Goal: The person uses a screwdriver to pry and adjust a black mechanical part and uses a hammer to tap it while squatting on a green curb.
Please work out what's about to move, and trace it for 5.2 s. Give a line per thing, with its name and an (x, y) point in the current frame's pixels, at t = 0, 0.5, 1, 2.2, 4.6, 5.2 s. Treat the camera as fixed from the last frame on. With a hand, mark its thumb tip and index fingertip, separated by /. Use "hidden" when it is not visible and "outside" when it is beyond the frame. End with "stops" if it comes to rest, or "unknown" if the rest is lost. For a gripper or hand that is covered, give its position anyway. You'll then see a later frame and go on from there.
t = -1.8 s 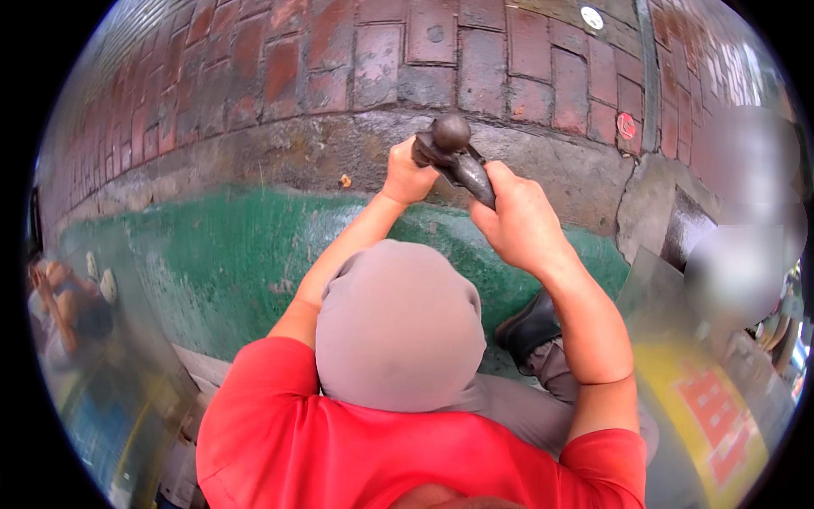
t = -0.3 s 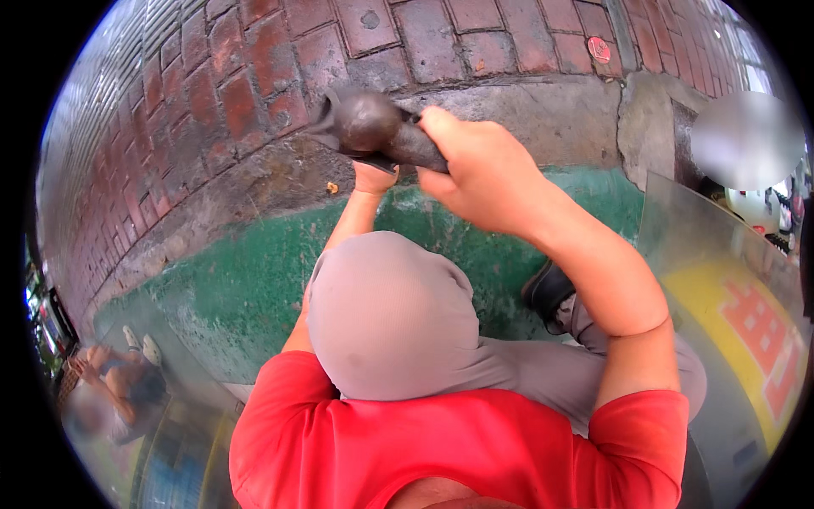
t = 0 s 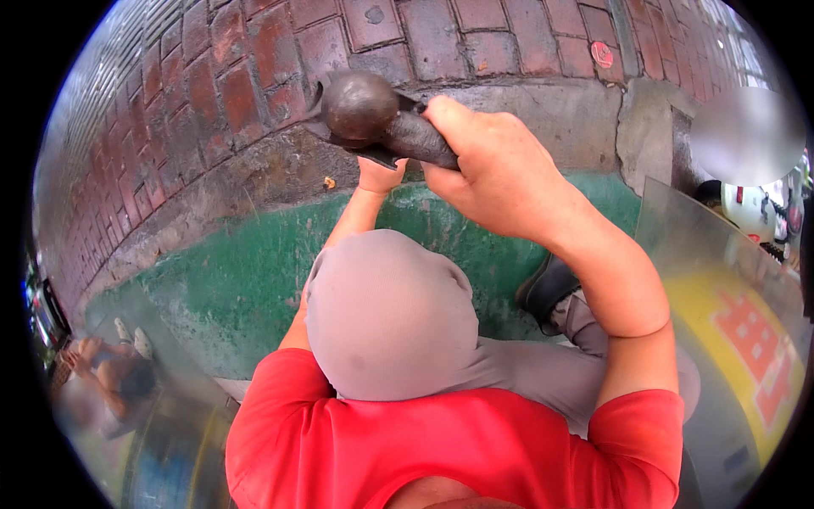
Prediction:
metal ball-peen hammer: (422, 140) (428, 132) (450, 136) (525, 117) (544, 154) (544, 154)
blue-handled screwdriver: hidden hidden hidden (367, 142) hidden (669, 63)
left hand: (407, 147)/(396, 124) (408, 136)/(393, 120) (413, 132)/(402, 115) (396, 138)/(383, 138) outside (536, 0)/outside
right hand: (434, 170)/(438, 139) (426, 157)/(437, 134) (447, 156)/(454, 131) (519, 121)/(525, 113) unknown

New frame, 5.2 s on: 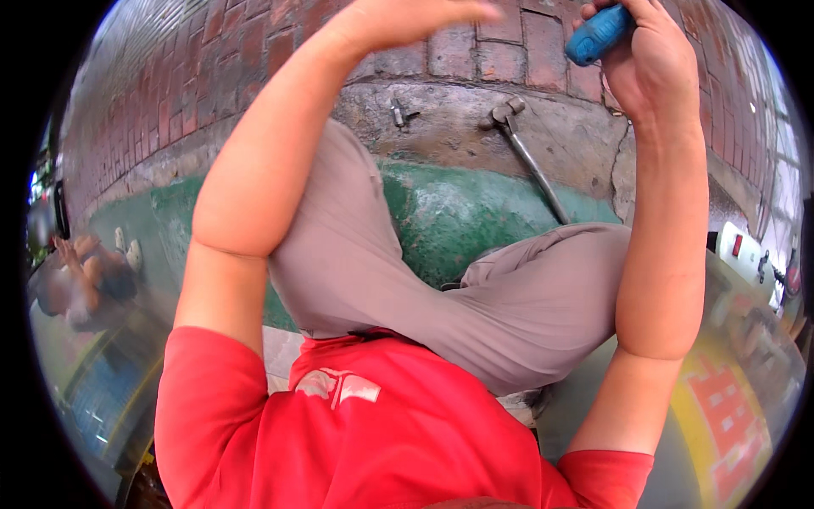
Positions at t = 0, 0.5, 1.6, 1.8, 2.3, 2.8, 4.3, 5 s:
blue-handled screwdriver: (600, 34) (616, 69) (619, 35) (643, 59) (599, 25) (559, 35) (508, 60) (582, 19)
small black mechanical part: (399, 115) (390, 121) outside (663, 50) outside outside outside outside
left hand: outside (376, 109)/(368, 117) (551, 26)/(531, 3) (555, 22)/(557, 19) outside outside outside outside
right hand: outside outside/(622, 1) (590, 15)/(580, 17) (613, 47)/(601, 50) (586, 26)/(582, 15) (572, 60)/(549, 12) (501, 38)/(486, 16) (548, 9)/(554, 12)

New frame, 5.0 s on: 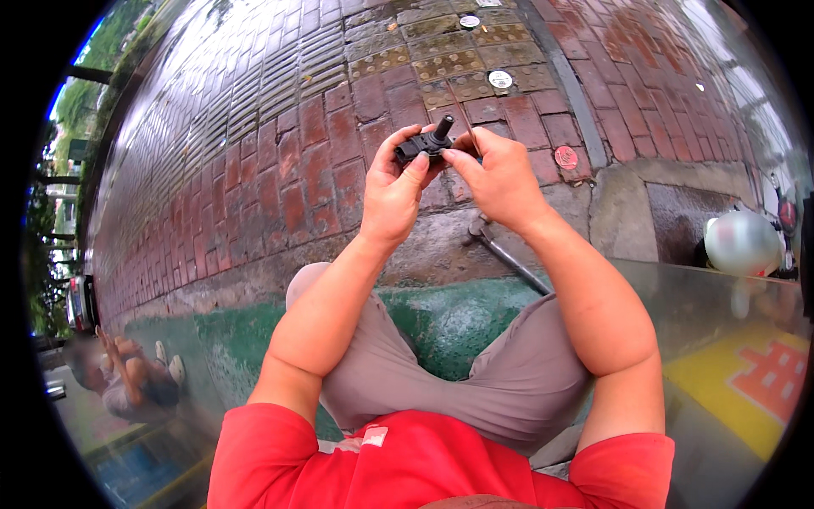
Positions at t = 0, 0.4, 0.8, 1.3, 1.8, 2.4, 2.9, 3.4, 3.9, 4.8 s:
blue-handled screwdriver: (477, 148) (483, 152) (472, 150) (481, 156) (479, 156) (514, 142) (495, 149) (488, 152) stops
small black mechanical part: (425, 145) (438, 150) (439, 155) (445, 153) (433, 152) (419, 145) (417, 147) (415, 144) stops
left hand: (423, 155)/(419, 128) (445, 167)/(434, 134) (448, 170)/(434, 138) (451, 172)/(434, 140) (430, 154)/(428, 138) (399, 137)/(424, 136) (395, 137)/(424, 132) (391, 138)/(419, 137) (388, 136)/(420, 137) (393, 130)/(407, 137)
right hand: (449, 155)/(458, 151) (460, 157)/(461, 159) (456, 159)/(459, 159) (464, 158)/(469, 164) (454, 156)/(457, 166) (488, 144)/(489, 142) (473, 152)/(473, 148) (463, 155)/(468, 152) stops

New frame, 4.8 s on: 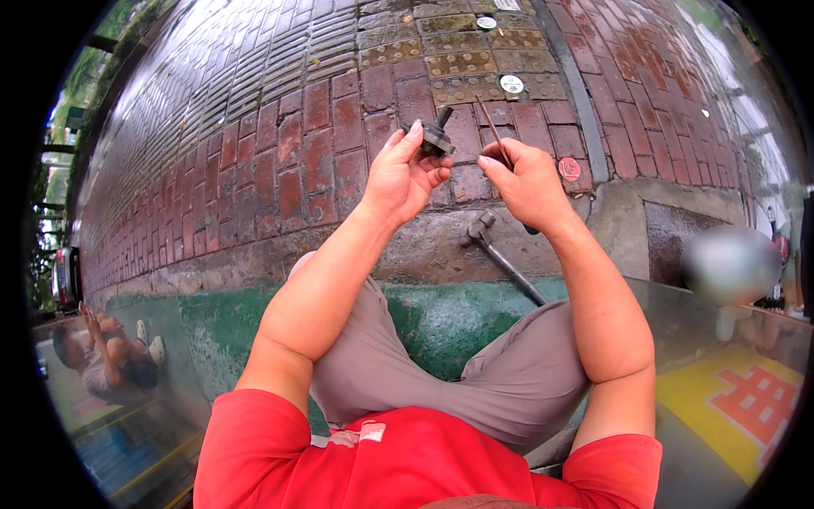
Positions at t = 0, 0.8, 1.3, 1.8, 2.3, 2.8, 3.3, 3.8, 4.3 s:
blue-handled screwdriver: (506, 159) (505, 159) (506, 158) (508, 158) (508, 157) (509, 159) (509, 161) (514, 166) (514, 175)
small black mechanical part: (434, 139) (452, 141) (453, 142) (455, 143) (456, 143) (458, 147) (458, 151) stops
left hand: (413, 125)/(426, 133) (433, 134)/(438, 117) (428, 131)/(437, 113) (430, 132)/(440, 122) (433, 130)/(437, 129) (436, 130)/(439, 139) (432, 126)/(444, 146) (428, 129)/(444, 145) (432, 131)/(444, 154)
right hand: (483, 161)/(485, 158) (479, 160)/(482, 162) (481, 159)/(484, 158) (483, 160)/(486, 161) (486, 155)/(487, 162) (487, 153)/(488, 166) (488, 151)/(490, 172) (496, 146)/(493, 169) (495, 148)/(492, 171)

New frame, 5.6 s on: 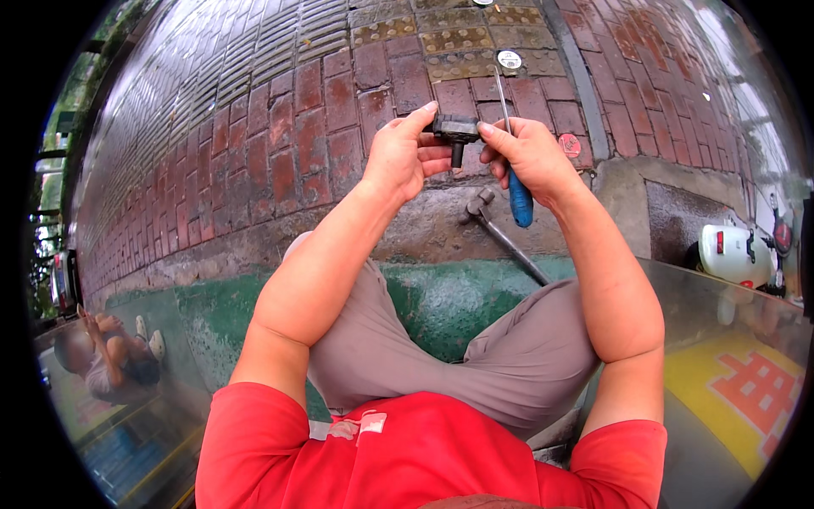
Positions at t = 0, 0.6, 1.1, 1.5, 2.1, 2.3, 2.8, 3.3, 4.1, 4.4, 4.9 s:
blue-handled screwdriver: (511, 155) (512, 157) (510, 156) (541, 171) (582, 222) (586, 229) (503, 237) (476, 224) (472, 212) (474, 220) (486, 259)
small black mechanical part: (457, 134) (461, 133) (460, 134) (495, 141) (523, 174) (491, 172) (421, 231) (431, 229) (416, 233) (407, 238) (422, 244)
left hand: (428, 103)/(439, 120) (436, 107)/(446, 129) (434, 107)/(445, 132) (468, 112)/(475, 129) (520, 185)/(521, 156) (487, 183)/(481, 161) (424, 238)/(413, 227) (435, 234)/(424, 221) (417, 240)/(404, 230) (407, 241)/(399, 243) (415, 241)/(418, 244)
right hand: (483, 122)/(483, 145) (488, 118)/(486, 145) (488, 118)/(485, 146) (520, 132)/(518, 150) (557, 203)/(567, 192) (574, 226)/(574, 200) (511, 252)/(496, 236) (484, 226)/(478, 218) (464, 222)/(473, 208) (467, 220)/(476, 210) (480, 240)/(491, 233)

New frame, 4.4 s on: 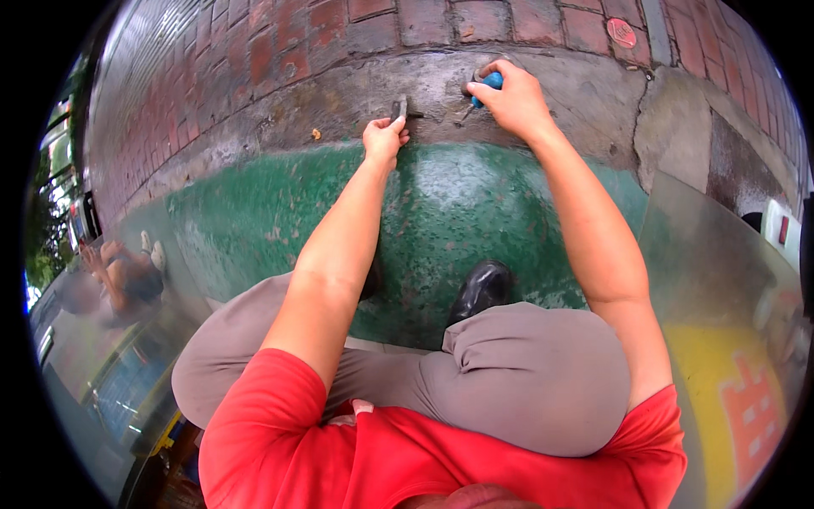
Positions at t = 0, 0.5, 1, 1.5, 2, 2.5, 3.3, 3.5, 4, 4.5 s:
metal ball-peen hammer: (468, 89) (468, 89) (514, 115) (523, 123) (529, 116) (520, 124) (543, 136) stops
blue-handled screwdriver: (483, 92) (497, 146) (444, 151) (444, 151) (444, 151) (444, 151) (445, 135) (464, 135) (468, 74) (460, 84)
small black mechanical part: (402, 113) (420, 120) (422, 118) (425, 107) (433, 99) (437, 94) (426, 112) (418, 113) (439, 105) (443, 109)
left hand: (401, 115)/(393, 118) (411, 116)/(415, 121) (405, 116)/(416, 122) (419, 110)/(419, 107) (429, 112)/(417, 95) (434, 105)/(421, 90) (423, 124)/(413, 108) (421, 126)/(410, 106) (439, 121)/(432, 98) (441, 123)/(435, 100)
right hand: (468, 86)/(485, 76) (489, 118)/(506, 112) (506, 137)/(521, 127) (531, 142)/(540, 135) (527, 133)/(540, 132) (518, 143)/(534, 141) (441, 146)/(458, 133) (459, 134)/(475, 117) (455, 83)/(473, 63) (451, 90)/(465, 74)

